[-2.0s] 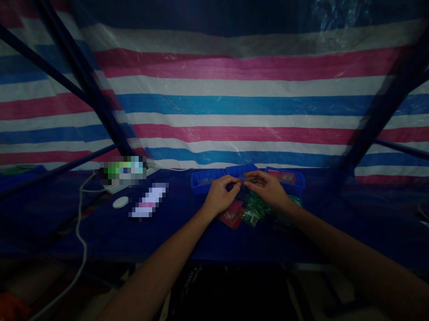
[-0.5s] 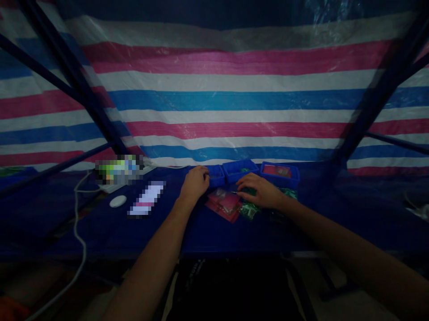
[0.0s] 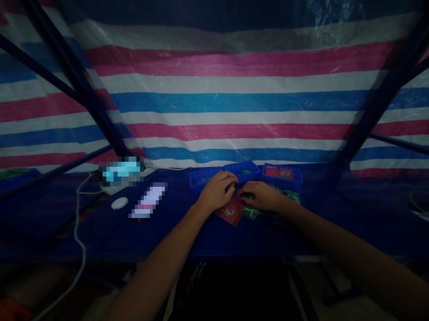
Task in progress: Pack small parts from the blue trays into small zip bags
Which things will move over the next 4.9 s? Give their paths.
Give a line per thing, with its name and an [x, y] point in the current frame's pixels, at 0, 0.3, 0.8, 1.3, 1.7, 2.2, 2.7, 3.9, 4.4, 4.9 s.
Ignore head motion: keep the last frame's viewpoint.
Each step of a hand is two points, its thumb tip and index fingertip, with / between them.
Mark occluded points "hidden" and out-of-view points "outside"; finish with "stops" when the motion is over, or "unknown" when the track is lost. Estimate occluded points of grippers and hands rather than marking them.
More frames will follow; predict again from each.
small clear zip bag: [237, 200] [240, 192] [242, 183] [244, 185] [244, 179] [241, 180] [244, 175] [242, 177] [252, 170] hidden
left hand: [234, 185]/[241, 183] [240, 188]/[244, 176] [240, 185]/[243, 184] [243, 186]/[245, 186] [242, 183]/[244, 174] [240, 182]/[239, 168] [242, 182]/[240, 172] [240, 180]/[237, 178] [247, 194]/[246, 191] [238, 183]/[241, 174]
right hand: [243, 201]/[237, 198] [245, 192]/[241, 192] [245, 185]/[244, 179] [246, 185]/[243, 179] [249, 179]/[245, 173] [247, 180]/[246, 169] [251, 174]/[252, 170] [247, 180]/[247, 173] [257, 166]/[259, 164] [246, 181]/[245, 176]

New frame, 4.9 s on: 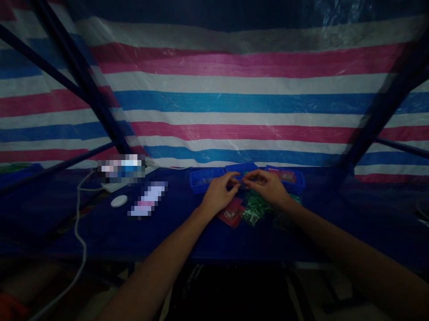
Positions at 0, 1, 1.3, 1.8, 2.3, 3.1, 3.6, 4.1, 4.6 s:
red zip bag: [232, 209] [240, 183] [241, 182] [240, 179] [241, 179] [239, 182] [245, 177] [242, 180] [248, 176]
left hand: [238, 185]/[242, 175] [241, 188]/[241, 175] [239, 186]/[240, 176] [242, 186]/[240, 175] [241, 185]/[240, 178] [236, 182]/[236, 175] [246, 190]/[246, 178] [236, 184]/[239, 181] [243, 185]/[243, 174]

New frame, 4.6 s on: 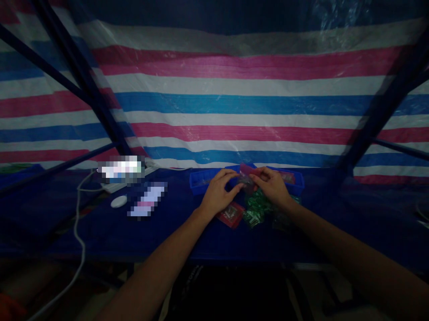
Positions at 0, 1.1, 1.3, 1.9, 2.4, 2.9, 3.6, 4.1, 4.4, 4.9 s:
red zip bag: [247, 177] [241, 175] [242, 179] [278, 175] [276, 172] [275, 175] [274, 175] [279, 174] stops
left hand: [242, 186]/[243, 175] [239, 183]/[235, 173] [241, 184]/[236, 172] [238, 186]/[242, 176] [239, 187]/[242, 180] [240, 188]/[243, 181] [245, 194]/[246, 189] [247, 200]/[248, 194] [247, 200]/[247, 195] [253, 214]/[255, 192]
right hand: [250, 177]/[251, 176] [250, 179]/[252, 177] [251, 180]/[252, 175] [285, 162]/[285, 150] [278, 161]/[280, 165] [269, 176]/[276, 175] [266, 179]/[265, 175] [271, 178]/[269, 178] [272, 177]/[272, 177] [295, 230]/[273, 195]

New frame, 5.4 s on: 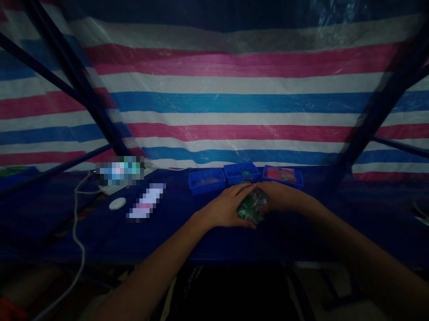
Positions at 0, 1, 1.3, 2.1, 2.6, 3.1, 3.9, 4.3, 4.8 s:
small clear zip bag: hidden [243, 191] [243, 191] [240, 192] [243, 182] [240, 184] [243, 183] stops
left hand: [255, 231]/[258, 186] [227, 180]/[232, 177] [227, 180]/[233, 178] [239, 184]/[242, 181] [241, 186]/[245, 181] [236, 185]/[238, 186] [243, 183]/[244, 182] stops
right hand: [263, 212]/[246, 196] [262, 178]/[255, 171] [259, 178]/[256, 176] [243, 198]/[238, 196] [247, 181]/[246, 177] [244, 189]/[242, 179] [246, 183]/[245, 181] [246, 185]/[244, 180] [249, 181]/[248, 177]

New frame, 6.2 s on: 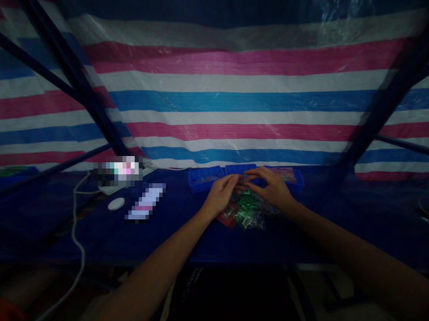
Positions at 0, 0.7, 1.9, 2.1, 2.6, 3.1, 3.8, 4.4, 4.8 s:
small clear zip bag: [241, 183] [242, 185] [212, 179] hidden hidden hidden hidden hidden hidden
small green zip bag: hidden hidden [244, 193] [245, 191] [243, 181] [246, 184] [241, 179] [242, 180] [246, 179]
left hand: [239, 178]/[245, 177] [244, 188]/[241, 179] [222, 180]/[220, 180] [229, 179]/[230, 173] [241, 184]/[243, 177] [247, 192]/[250, 180] [241, 183]/[239, 171] stops
right hand: [248, 184]/[245, 173] [247, 184]/[246, 177] [246, 198]/[242, 199] [246, 192]/[240, 192] [249, 180]/[248, 172] [251, 176]/[253, 168] [247, 183]/[245, 179] [247, 183]/[246, 177] [248, 179]/[252, 174]

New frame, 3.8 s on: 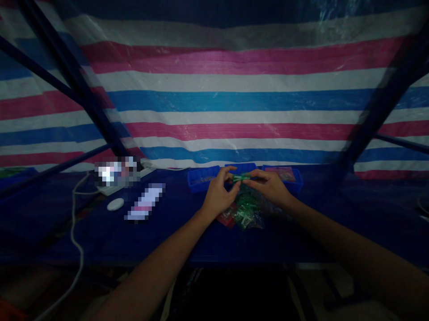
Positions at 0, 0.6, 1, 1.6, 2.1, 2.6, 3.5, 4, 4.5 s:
left hand: [240, 183]/[238, 171] [243, 184]/[238, 172] [241, 182]/[236, 171] [240, 182]/[240, 173] [246, 187]/[246, 178] [238, 179]/[239, 178] stops
right hand: [246, 183]/[244, 179] [246, 183]/[245, 177] [247, 179]/[251, 174] [245, 180]/[245, 171] [248, 176]/[254, 174] [247, 177]/[247, 170] [242, 185]/[240, 174] [243, 185]/[240, 175] [243, 207]/[238, 195]

